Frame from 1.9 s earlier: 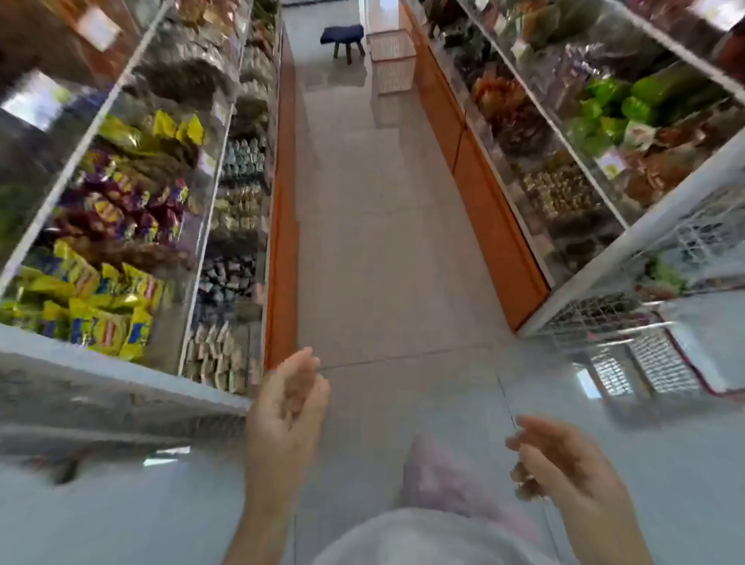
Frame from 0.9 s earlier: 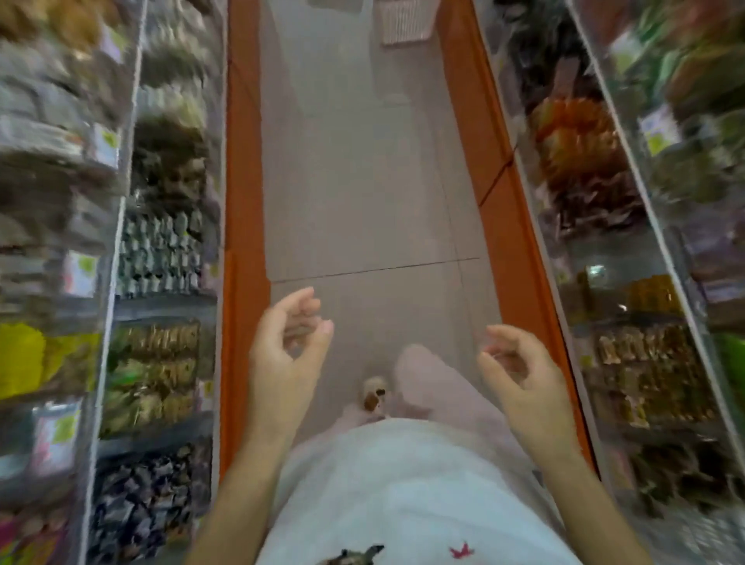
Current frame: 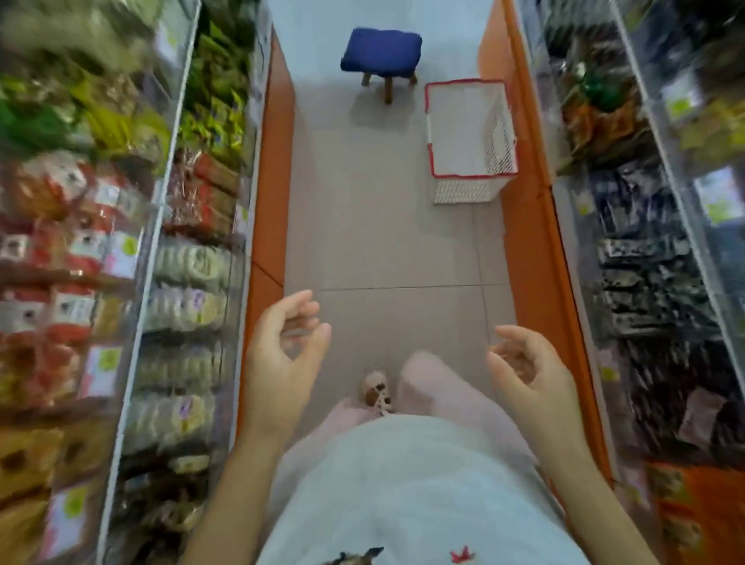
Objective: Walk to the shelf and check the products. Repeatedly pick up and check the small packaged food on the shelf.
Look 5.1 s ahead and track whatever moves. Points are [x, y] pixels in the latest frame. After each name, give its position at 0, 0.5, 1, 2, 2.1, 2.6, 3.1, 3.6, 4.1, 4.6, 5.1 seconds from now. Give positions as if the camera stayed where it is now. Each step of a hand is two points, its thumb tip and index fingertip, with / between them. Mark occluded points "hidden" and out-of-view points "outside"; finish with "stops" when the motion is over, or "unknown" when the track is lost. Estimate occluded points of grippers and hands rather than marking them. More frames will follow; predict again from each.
left hand: [322, 325]/[313, 292] outside outside outside outside outside outside outside outside outside outside
right hand: [490, 354]/[493, 326] outside outside outside outside outside outside outside outside stops

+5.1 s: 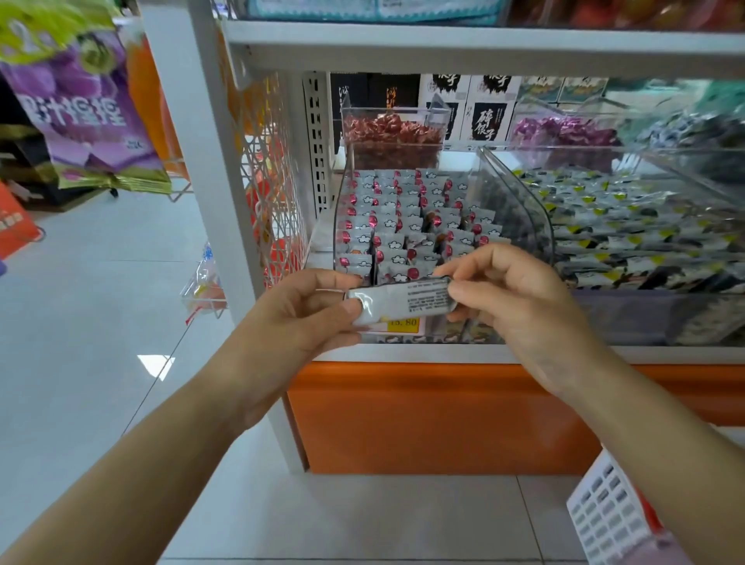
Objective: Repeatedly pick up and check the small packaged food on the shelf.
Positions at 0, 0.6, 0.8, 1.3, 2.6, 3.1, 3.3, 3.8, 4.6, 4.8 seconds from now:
small silver and yellow cartoon snack packet: [402, 301] [414, 328] [403, 340] [400, 332] [371, 253] [354, 275] [354, 275] hidden hidden hidden
small silver and yellow cartoon snack packet: hidden hidden hidden hidden hidden [353, 253] [352, 238] [424, 239] [433, 246] [431, 243]
left hand: [357, 307]/[363, 284] [396, 315]/[384, 318] [384, 318]/[377, 337] [381, 334]/[385, 309] [359, 302]/[341, 212] [355, 291]/[341, 205] [354, 282]/[337, 204] [377, 242]/[378, 256] [369, 255]/[373, 255] [361, 251]/[366, 251]
right hand: [442, 287]/[448, 280] [430, 284]/[434, 312] [421, 292]/[422, 314] [422, 295]/[418, 320] [349, 248]/[360, 231] [346, 238]/[352, 239] [342, 214]/[346, 216] [483, 218]/[472, 224] [486, 266]/[484, 240] [483, 263]/[486, 240]

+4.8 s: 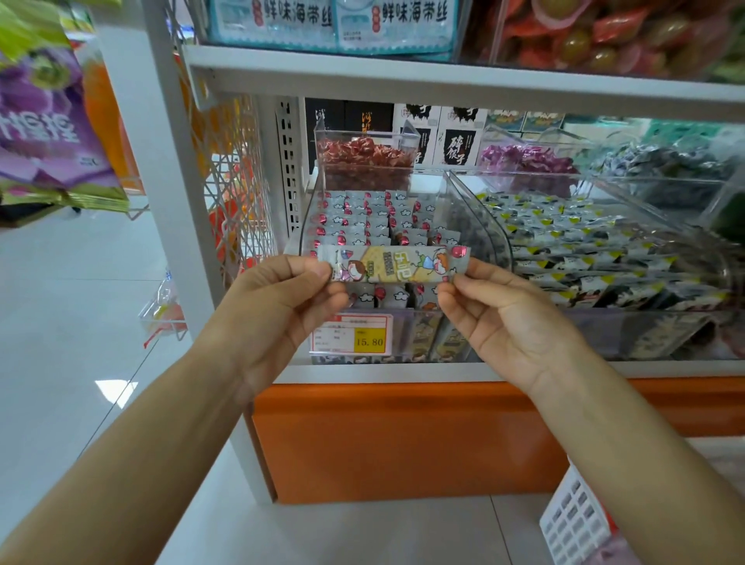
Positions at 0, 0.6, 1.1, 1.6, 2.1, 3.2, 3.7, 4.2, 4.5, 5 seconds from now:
small silver and yellow cartoon snack packet: [393, 263] [394, 283] [402, 304] [392, 323] [393, 317] [399, 302] [409, 244] [368, 242] [327, 259] [330, 277]
left hand: [326, 271]/[330, 272] [356, 280]/[353, 249] [377, 291]/[374, 287] [360, 301]/[367, 316] [359, 294]/[360, 306] [361, 290]/[381, 259] [326, 230]/[320, 197] [319, 287]/[322, 282] [297, 274]/[304, 242] [297, 267]/[300, 220]
right hand: [446, 283]/[448, 261] [432, 270]/[422, 256] [427, 275]/[424, 285] [420, 288]/[414, 292] [423, 283]/[416, 292] [430, 292]/[424, 303] [441, 239]/[435, 234] [377, 219]/[384, 213] [307, 257]/[327, 260] [316, 259]/[326, 258]

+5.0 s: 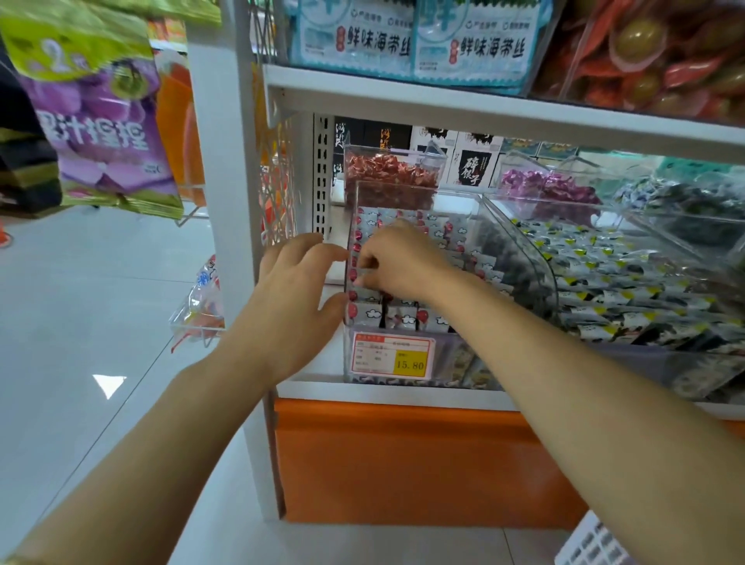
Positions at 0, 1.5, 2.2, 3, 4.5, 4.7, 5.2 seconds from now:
small silver and yellow cartoon snack packet: [364, 274] [439, 285] [448, 285] [459, 295] [459, 318] [451, 326] [439, 285]
left hand: [343, 285]/[348, 238] [371, 270]/[381, 296] [407, 283]/[397, 265] [409, 293]/[414, 264] [449, 318]/[445, 294] [419, 288]/[431, 306] [401, 252]/[408, 266]
right hand: [353, 276]/[362, 276] [508, 289]/[486, 269] [502, 292]/[482, 290] [509, 284]/[499, 296] [482, 299]/[481, 300] [472, 299]/[471, 298] [460, 300]/[465, 259]

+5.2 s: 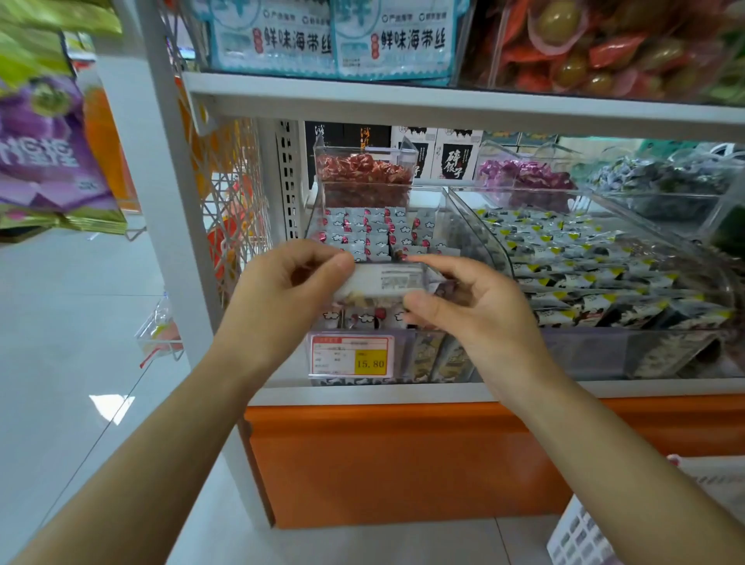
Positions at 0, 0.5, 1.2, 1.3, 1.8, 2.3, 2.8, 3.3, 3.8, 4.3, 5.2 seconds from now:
small silver and yellow cartoon snack packet: [382, 282] [383, 245] [320, 280] [320, 280] hidden hidden hidden hidden hidden hidden hidden
small silver and yellow cartoon snack packet: hidden hidden hidden [328, 250] [382, 230] [410, 276] [403, 278] [414, 283] [406, 279] [407, 281] [414, 314]
left hand: [344, 251]/[354, 265] [333, 298]/[327, 292] [314, 291]/[303, 239] [313, 291]/[300, 239] [318, 252]/[308, 216] [350, 268]/[368, 273] [339, 273]/[349, 280] [365, 282]/[369, 276] [343, 265]/[346, 288] [353, 287]/[364, 271] [388, 291]/[390, 288]
right hand: [405, 295]/[409, 253] [387, 230]/[402, 221] [335, 224]/[318, 230] [322, 247]/[326, 252] [427, 198]/[425, 204] [468, 276]/[456, 274] [461, 277]/[449, 256] [471, 261]/[450, 277] [467, 261]/[458, 282] [471, 270]/[452, 270] [436, 282]/[438, 295]

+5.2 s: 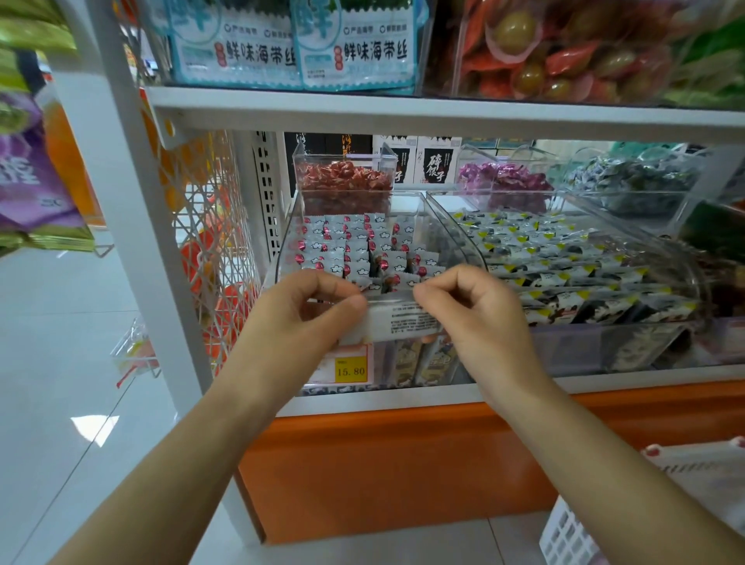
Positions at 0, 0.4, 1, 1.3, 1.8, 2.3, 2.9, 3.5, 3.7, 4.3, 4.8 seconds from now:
small silver and yellow cartoon snack packet: [390, 319] [364, 294] [322, 236] [305, 273] hidden hidden hidden hidden hidden hidden hidden
small silver and yellow cartoon snack packet: hidden hidden hidden hidden [307, 251] [379, 255] [378, 283] [380, 286] [387, 287] [392, 314] [397, 302]
left hand: [363, 298]/[365, 295] [312, 259]/[321, 282] [320, 291]/[307, 282] [318, 295]/[290, 246] [318, 296]/[283, 240] [306, 259]/[299, 233] [311, 274]/[342, 292] [324, 275]/[337, 283] [338, 290]/[344, 270] [364, 299]/[370, 292] [381, 315]/[382, 288]
right hand: [412, 286]/[413, 300] [384, 306]/[385, 267] [305, 218]/[325, 202] [292, 267]/[307, 275] [296, 256]/[303, 255] [432, 224]/[423, 235] [435, 275]/[420, 274] [433, 270]/[424, 265] [430, 281]/[426, 266] [411, 280]/[401, 291] [424, 273]/[413, 280]

